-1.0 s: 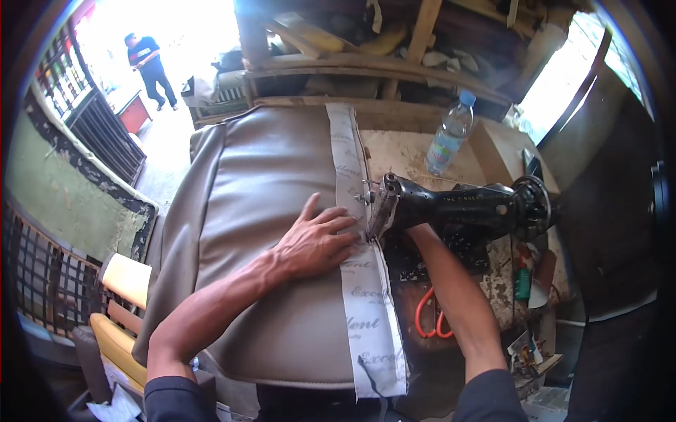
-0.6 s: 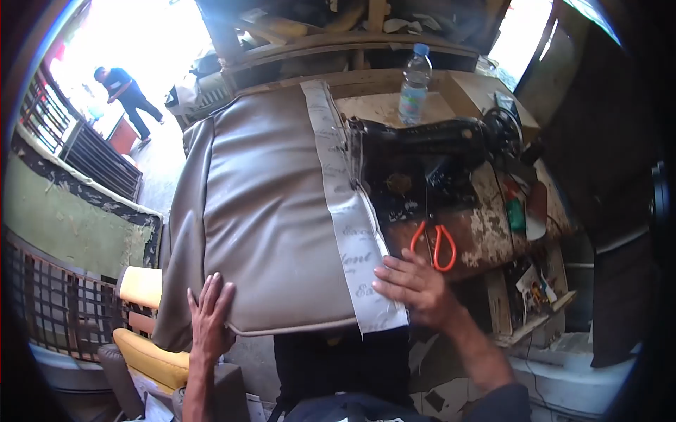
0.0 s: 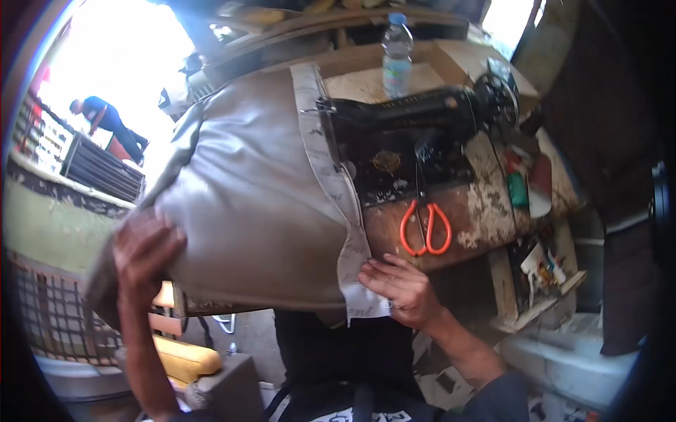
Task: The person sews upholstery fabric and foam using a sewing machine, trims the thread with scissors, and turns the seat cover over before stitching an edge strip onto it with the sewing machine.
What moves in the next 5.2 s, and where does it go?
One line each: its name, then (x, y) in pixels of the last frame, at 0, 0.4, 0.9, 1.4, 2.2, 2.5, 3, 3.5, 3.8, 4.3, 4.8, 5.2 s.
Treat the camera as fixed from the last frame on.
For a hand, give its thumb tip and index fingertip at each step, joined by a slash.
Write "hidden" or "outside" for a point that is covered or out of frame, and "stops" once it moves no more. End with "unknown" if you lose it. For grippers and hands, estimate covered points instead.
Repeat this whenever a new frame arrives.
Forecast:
grey-brown leather seat cover with white edge strip: (259, 195) (261, 188) (264, 178) (262, 178) (264, 160) (265, 155) (267, 151) (264, 152) stops
left hand: (171, 255)/(178, 239) (317, 244)/(344, 206) (345, 242)/(344, 203) (344, 241)/(342, 208) (335, 220)/(340, 190) (335, 213)/(336, 189) (330, 209)/(338, 197) (328, 195)/(336, 187) (326, 191)/(333, 184) (325, 184)/(331, 178) (322, 179)/(324, 175) (339, 226)/(341, 196)
right hand: (381, 297)/(360, 276) (372, 298)/(355, 282) (362, 154)/(360, 156) (340, 127)/(339, 129) (328, 107)/(335, 112) (326, 105)/(334, 109) (325, 99)/(332, 103) (324, 97)/(331, 102) (323, 96)/(331, 101) (320, 94)/(330, 97) (319, 89)/(328, 95) (320, 105)/(327, 114)

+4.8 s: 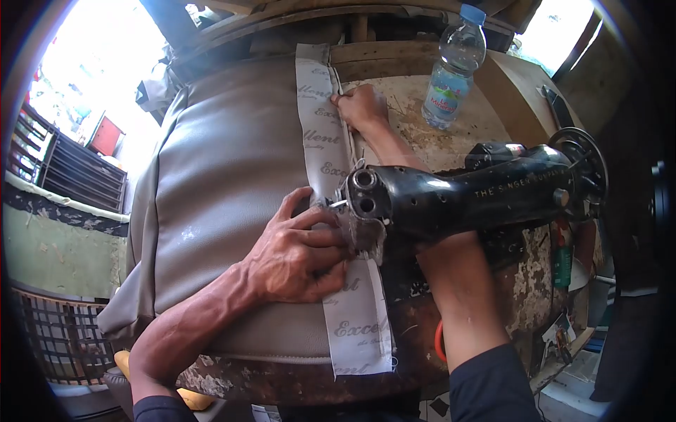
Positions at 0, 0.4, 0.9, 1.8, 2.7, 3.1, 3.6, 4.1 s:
grey-brown leather seat cover with white edge strip: (243, 198) (238, 209) (243, 203) (237, 192) (234, 178) (232, 171) (230, 165) (233, 158)
left hand: (336, 267)/(339, 260) (361, 341)/(365, 298) (354, 327)/(358, 286) (348, 307)/(353, 269) (333, 290)/(353, 274) (333, 286)/(349, 272) (337, 284)/(345, 270) (335, 276)/(342, 265)
right hand: (328, 97)/(340, 107) (331, 128)/(339, 138) (333, 122)/(346, 126) (327, 112)/(338, 126) (321, 98)/(332, 112) (319, 94)/(329, 105) (317, 87)/(327, 98) (315, 83)/(327, 93)

